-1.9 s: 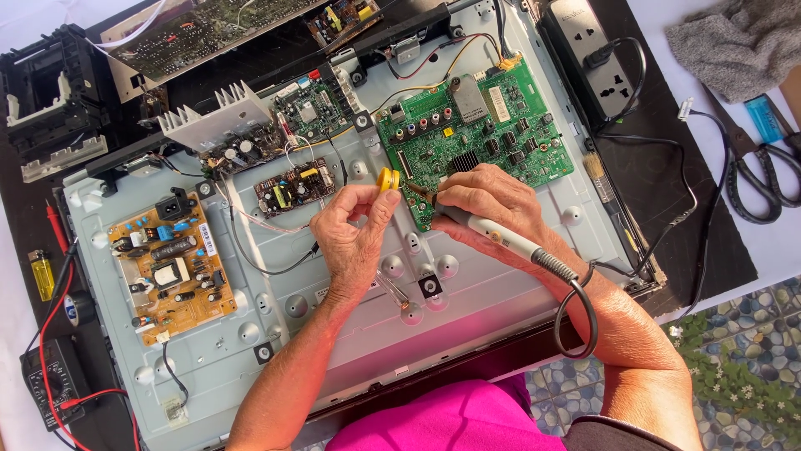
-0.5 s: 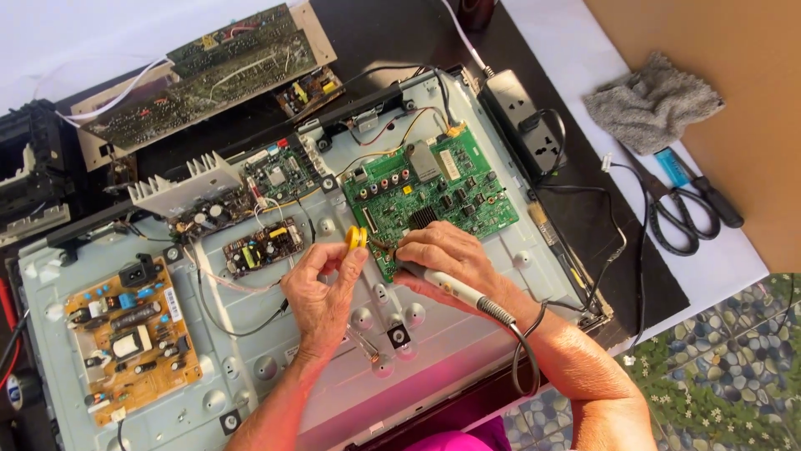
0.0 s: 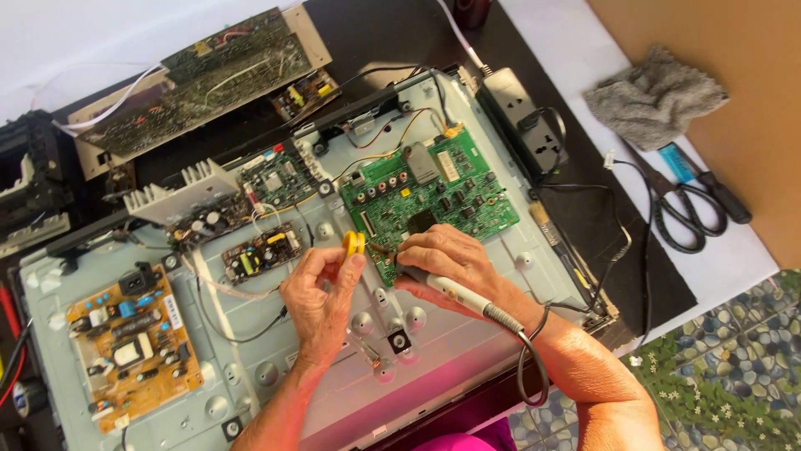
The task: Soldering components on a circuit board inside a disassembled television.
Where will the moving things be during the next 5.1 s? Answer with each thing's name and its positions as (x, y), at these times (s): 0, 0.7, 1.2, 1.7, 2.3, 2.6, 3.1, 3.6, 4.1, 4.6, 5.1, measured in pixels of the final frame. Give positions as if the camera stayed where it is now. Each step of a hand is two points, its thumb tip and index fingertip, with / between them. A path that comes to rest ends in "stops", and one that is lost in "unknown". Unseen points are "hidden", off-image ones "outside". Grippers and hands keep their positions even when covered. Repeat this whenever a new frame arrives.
soldering iron: (452, 291) (453, 290) (454, 290) (456, 287) (447, 286) (447, 287) (444, 288) (444, 287) (445, 292) (454, 291) (468, 265)
right hand: (395, 284)/(396, 263) (395, 277)/(397, 260) (394, 279)/(395, 260) (393, 276)/(396, 257) (390, 276)/(391, 257) (389, 277)/(390, 259) (388, 278)/(388, 261) (390, 277)/(389, 260) (393, 275)/(392, 264) (396, 274)/(399, 261) (417, 246)/(419, 234)

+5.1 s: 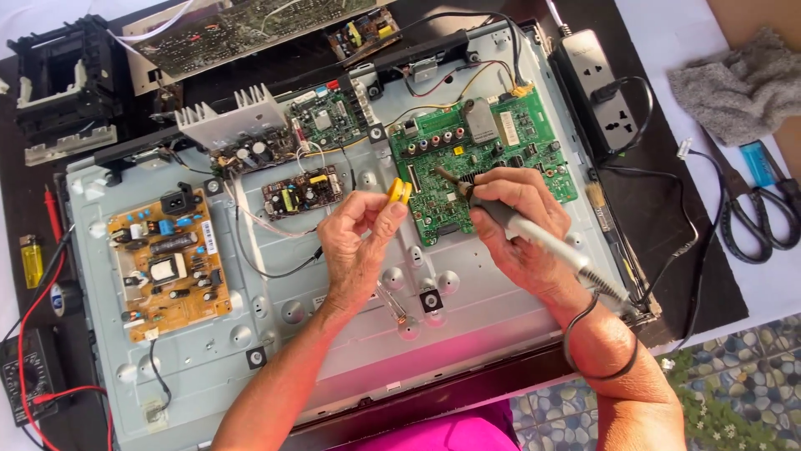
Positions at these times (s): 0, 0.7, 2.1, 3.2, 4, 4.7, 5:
soldering iron: (529, 232) (655, 165) (582, 199) (576, 196) stops
yellow solder wire spool: (399, 192) (477, 141) (489, 133) stops
left hand: (405, 202)/(399, 207) (486, 150)/(468, 158) (502, 136)/(482, 149) (510, 134)/(484, 147) stops
right hand: (477, 204)/(480, 192) (572, 149)/(573, 141) (521, 169)/(536, 164) (518, 166)/(532, 162) stops

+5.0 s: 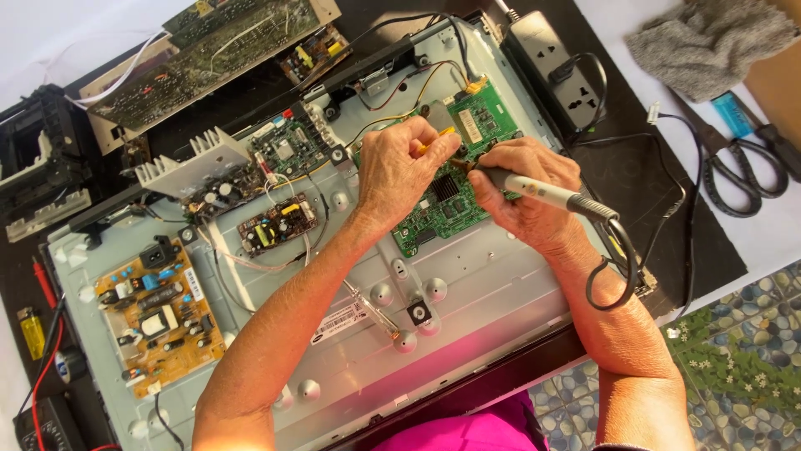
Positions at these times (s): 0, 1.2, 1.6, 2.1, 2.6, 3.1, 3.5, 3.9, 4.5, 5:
soldering iron: (531, 188) (522, 198) (519, 198) (520, 199) (523, 201) (567, 203) (572, 212) (564, 235) (547, 244) (548, 246)
yellow solder wire spool: (438, 138) (428, 150) (428, 151) (427, 150) (423, 153) (411, 155) (454, 198) (475, 199) (455, 204) (459, 216)
left hand: (459, 137)/(437, 156) (447, 151)/(427, 166) (447, 150)/(427, 166) (444, 150)/(425, 166) (439, 153)/(424, 166) (414, 166)/(419, 177) (447, 223)/(455, 212) (437, 232)/(451, 227) (426, 231)/(442, 222) (424, 247)/(442, 236)
right hand: (467, 170)/(481, 162) (459, 182)/(472, 173) (458, 183)/(472, 173) (457, 182)/(471, 173) (453, 186)/(469, 172) (517, 187)/(515, 203) (505, 199)/(519, 181) (491, 201)/(515, 189) (473, 200)/(485, 199) (482, 204)/(495, 195)

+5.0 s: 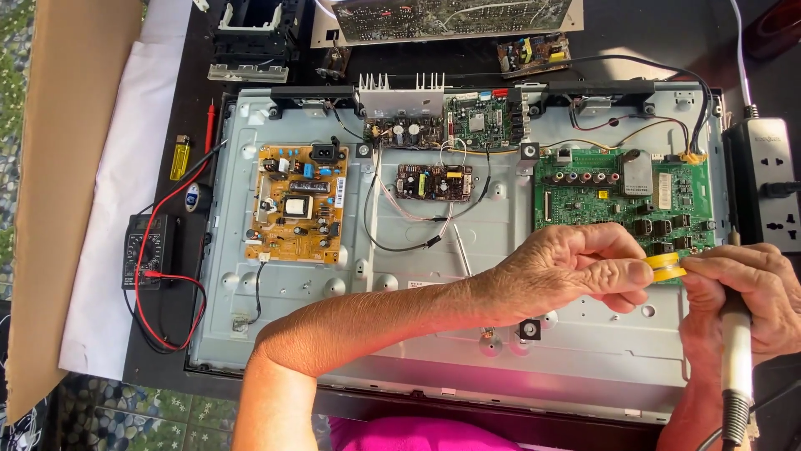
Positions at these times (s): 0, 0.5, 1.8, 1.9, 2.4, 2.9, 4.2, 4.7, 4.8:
soldering iron: (736, 343) (718, 356) (723, 270) (720, 270) (716, 274) (709, 275) (687, 278) (686, 285) (689, 286)
yellow solder wire spool: (663, 267) (640, 273) (589, 196) (590, 197) (587, 198) stops
left hand: (641, 277)/(649, 276) (621, 281)/(625, 280) (598, 201)/(574, 206) (598, 201)/(574, 207) (594, 203)/(569, 209) (594, 202)/(572, 206) (587, 198)/(565, 203) (592, 203)/(568, 207) (593, 203)/(569, 208)
right hand: (682, 269)/(693, 266) (674, 277)/(672, 273) (630, 236)/(655, 217) (630, 235)/(656, 218) (633, 232)/(656, 220) (626, 233)/(650, 222) (621, 239)/(640, 227) stops

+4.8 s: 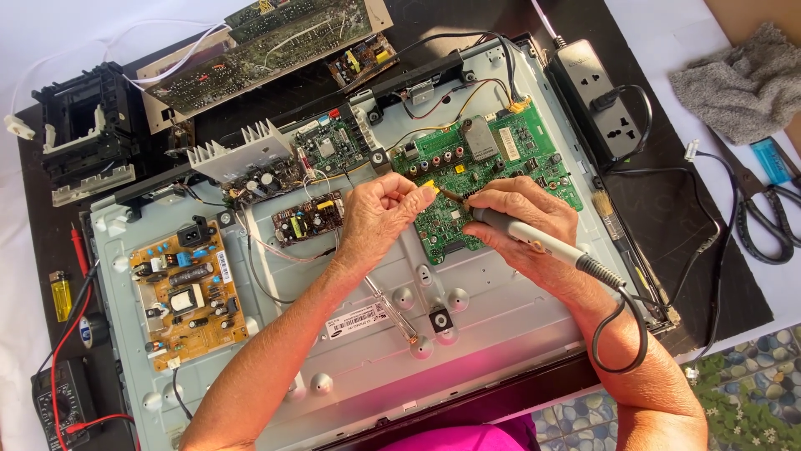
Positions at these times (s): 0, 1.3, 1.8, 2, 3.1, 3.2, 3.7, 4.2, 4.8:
soldering iron: (529, 236) (546, 223) stops
yellow solder wire spool: (428, 188) (445, 185) stops
left hand: (437, 189)/(423, 200) (459, 190)/(442, 198) stops
right hand: (465, 220)/(471, 201) (478, 205)/(490, 195) stops

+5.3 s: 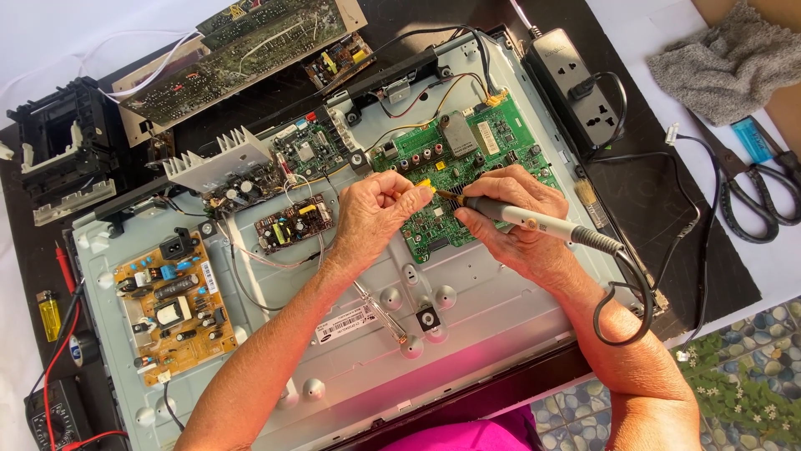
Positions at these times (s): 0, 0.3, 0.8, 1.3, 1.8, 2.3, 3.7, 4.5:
soldering iron: (523, 219) (529, 221) (534, 220) (547, 241) (505, 296) (493, 313) (498, 397) (505, 393)
yellow solder wire spool: (423, 185) (424, 190) (417, 187) (380, 222) (433, 257) (425, 264) (440, 339) (441, 337)
left hand: (433, 190)/(420, 200) (434, 197)/(418, 202) (428, 193)/(413, 201) (377, 223)/(380, 230) (434, 273)/(425, 269) (428, 279)/(421, 270) (439, 368)/(432, 352) (437, 365)/(429, 349)
right hand: (456, 204)/(466, 193) (455, 206)/(466, 193) (455, 207)/(474, 189) (470, 226)/(469, 213) (436, 265)/(436, 236) (426, 260)/(422, 247) (481, 328)/(451, 307) (485, 316)/(465, 306)

